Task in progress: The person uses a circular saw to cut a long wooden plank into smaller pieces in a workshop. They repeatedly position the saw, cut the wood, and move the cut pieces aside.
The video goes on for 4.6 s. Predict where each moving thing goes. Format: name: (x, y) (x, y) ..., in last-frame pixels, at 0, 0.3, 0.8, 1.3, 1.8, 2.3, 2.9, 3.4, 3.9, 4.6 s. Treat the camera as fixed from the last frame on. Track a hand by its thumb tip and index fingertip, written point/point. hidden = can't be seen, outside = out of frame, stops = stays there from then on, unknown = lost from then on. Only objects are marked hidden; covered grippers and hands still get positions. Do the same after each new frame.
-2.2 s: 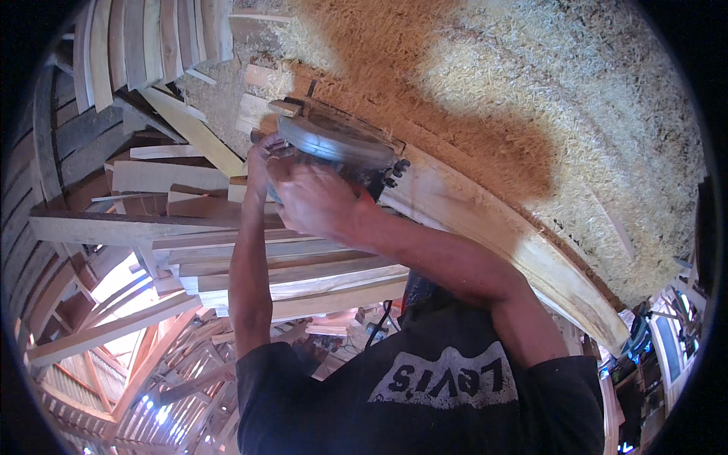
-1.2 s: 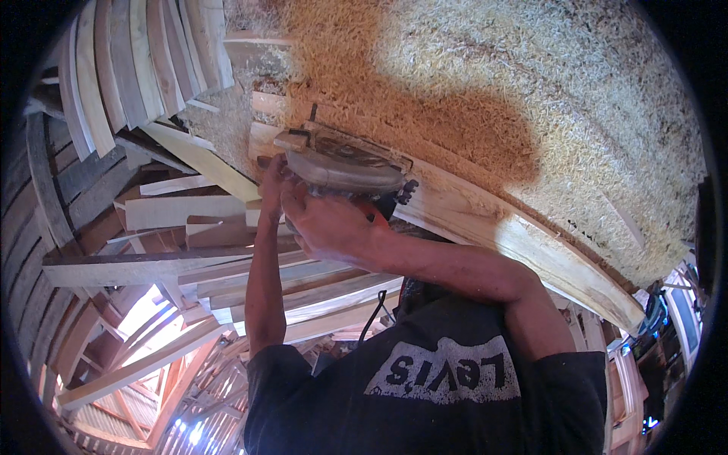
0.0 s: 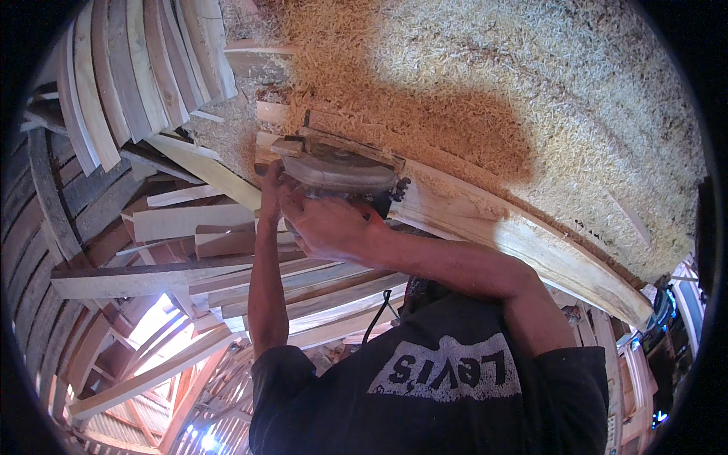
red and silver circular saw: (340, 180) (336, 177) (328, 173) (305, 166) (275, 206) (608, 335) (602, 334) (549, 350) (598, 352) (672, 283)
long thick wooden plank: (483, 221) (483, 221) (483, 221) (483, 221) (483, 221) (483, 221) (483, 221) (583, 188) (564, 167) (529, 157)
left hand: (297, 177)/(292, 161) (294, 176)/(288, 160) (287, 173)/(279, 159) (269, 168)/(262, 151) (213, 205)/(205, 188) (280, 155)/(254, 144) (594, 198)/(593, 166) (618, 223)/(637, 207) (597, 211)/(615, 188) (488, 115)/(457, 97)
right hand: (304, 234)/(292, 195) (302, 232)/(288, 189) (298, 229)/(282, 186) (278, 216)/(264, 179) (254, 264)/(238, 233) (601, 354)/(627, 334) (605, 355)/(610, 354) (552, 370)/(550, 370) (600, 380)/(598, 379) (679, 313)/(686, 300)

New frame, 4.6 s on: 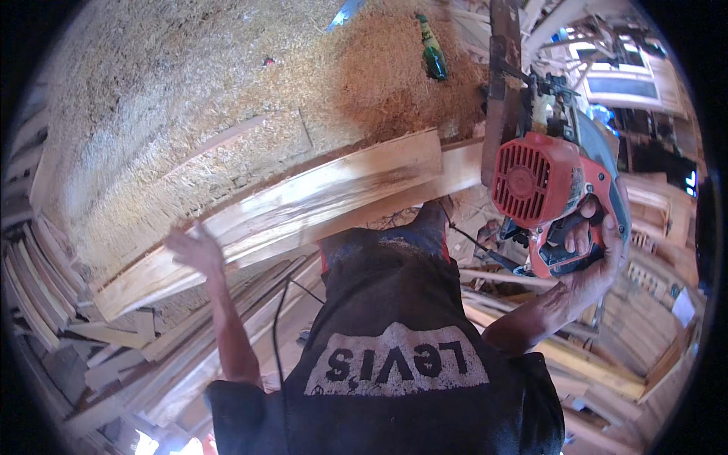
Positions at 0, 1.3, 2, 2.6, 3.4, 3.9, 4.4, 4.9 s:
red and silver circular saw: (557, 188) (561, 149) (480, 193) (459, 178) (444, 187) (430, 187) (416, 186) (403, 179)
long thick wooden plank: (279, 210) (253, 209) (271, 198) (285, 190) (281, 196) (272, 206) (262, 223) (254, 231)
left hand: (195, 222)/(170, 229) (383, 197)/(378, 140) (273, 206)/(240, 232) (320, 191)/(251, 209) (320, 195)/(252, 209) (320, 200)/(252, 210) (314, 201)/(251, 213) (297, 203)/(269, 214)
right hand: (614, 222)/(615, 179) (601, 156)/(593, 115) (487, 200)/(469, 182) (472, 183)/(453, 167) (451, 192)/(433, 181) (440, 200)/(413, 184) (430, 209)/(403, 195) (421, 226)/(387, 203)

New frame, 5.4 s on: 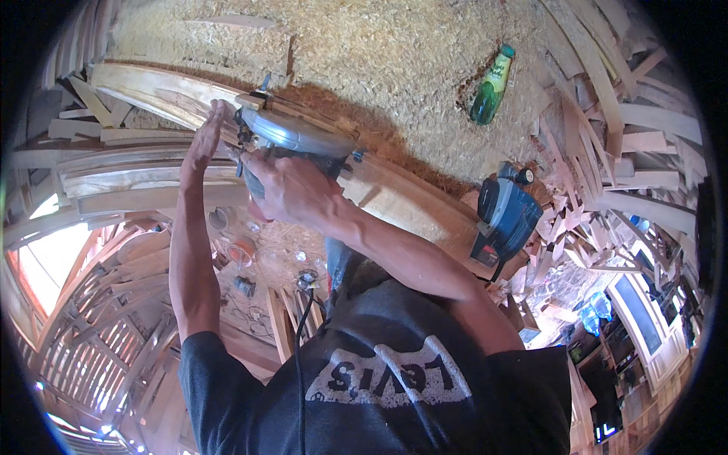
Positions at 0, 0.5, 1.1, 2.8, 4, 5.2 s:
red and silver circular saw: (291, 148) (284, 141) (275, 137) (243, 129) (207, 111) (173, 104)
long thick wooden plank: (210, 102) (198, 99) (197, 96) hidden hidden hidden
left hand: (220, 109)/(223, 102) (201, 98)/(214, 99) (198, 109)/(201, 99) unknown
right hand: (257, 199)/(251, 154) (257, 193)/(240, 149) (246, 189)/(236, 149) (216, 167)/(202, 138) (179, 147)/(178, 133) (149, 125)/(151, 115)

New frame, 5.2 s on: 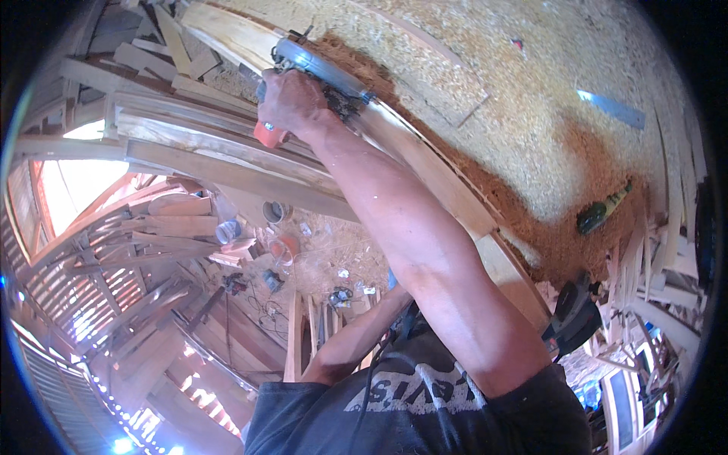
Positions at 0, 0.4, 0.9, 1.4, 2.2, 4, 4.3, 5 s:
red and silver circular saw: (307, 89) (289, 75) (277, 70) (266, 67) (257, 59) (233, 40) (225, 41) (211, 28)
long thick wooden plank: hidden (386, 118) (365, 137) (363, 141) (355, 131) (342, 107) (335, 102) (333, 82)
right hand: (270, 101)/(272, 89) (257, 92)/(262, 75) (248, 79)/(252, 57) (240, 72)/(245, 49) (235, 64)/(239, 42) (202, 43)/(216, 30) (200, 41)/(209, 33) (193, 27)/(201, 20)

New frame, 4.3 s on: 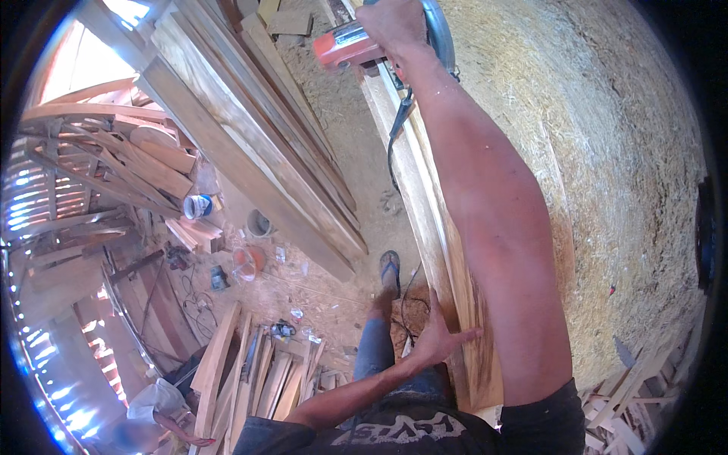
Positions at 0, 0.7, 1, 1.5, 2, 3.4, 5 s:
red and silver circular saw: (387, 36) outside outside outside outside outside (265, 367)
long thick wooden plank: (427, 193) (426, 158) (417, 149) (398, 124) (385, 98) (404, 203) (404, 203)
long pale yellow wood strip: hidden hidden hidden hidden hidden (403, 3) (621, 111)
left hand: (481, 331)/(427, 293) (484, 319)/(433, 279) (441, 188)/(398, 160) (443, 194)/(391, 163) (441, 190)/(400, 171) (323, 116)/(323, 125) (564, 2)/(571, 4)
right hand: (359, 7)/(375, 7) outside outside outside outside outside (261, 381)/(271, 387)

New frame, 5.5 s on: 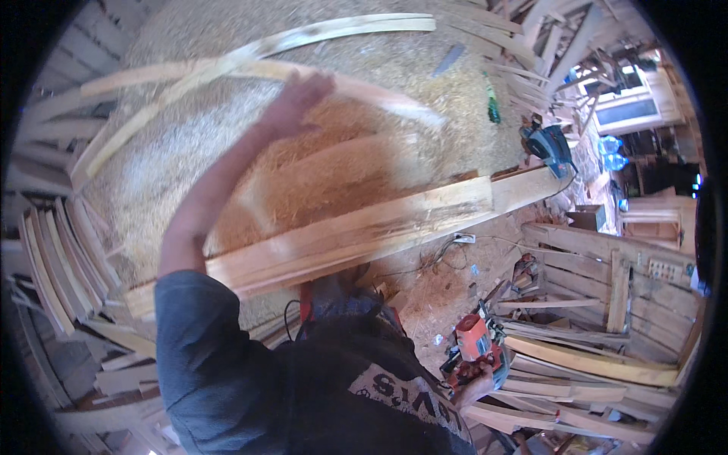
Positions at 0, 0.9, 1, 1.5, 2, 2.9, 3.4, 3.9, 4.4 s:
red and silver circular saw: (478, 350) (465, 371) (467, 373) (521, 288) (515, 214) (504, 209) (504, 209) hidden hidden
long thick wooden plank: (336, 239) (336, 239) (336, 239) (403, 213) (339, 185) (378, 205) (387, 220) (313, 242) (298, 260)
left hand: (310, 118)/(320, 78) (392, 96)/(394, 77) (410, 166)/(414, 142) (428, 189)/(412, 181) (344, 170)/(331, 165) (387, 177)/(363, 164) (420, 192)/(396, 175) (251, 260)/(249, 289) (303, 235)/(288, 270)
right hand: (484, 363)/(483, 359) (468, 388)/(474, 382) (476, 385)/(480, 380) (535, 289)/(528, 286) (499, 224)/(499, 222) (474, 238)/(474, 235) (510, 237)/(503, 237) (419, 202)/(411, 191) (470, 209)/(460, 187)

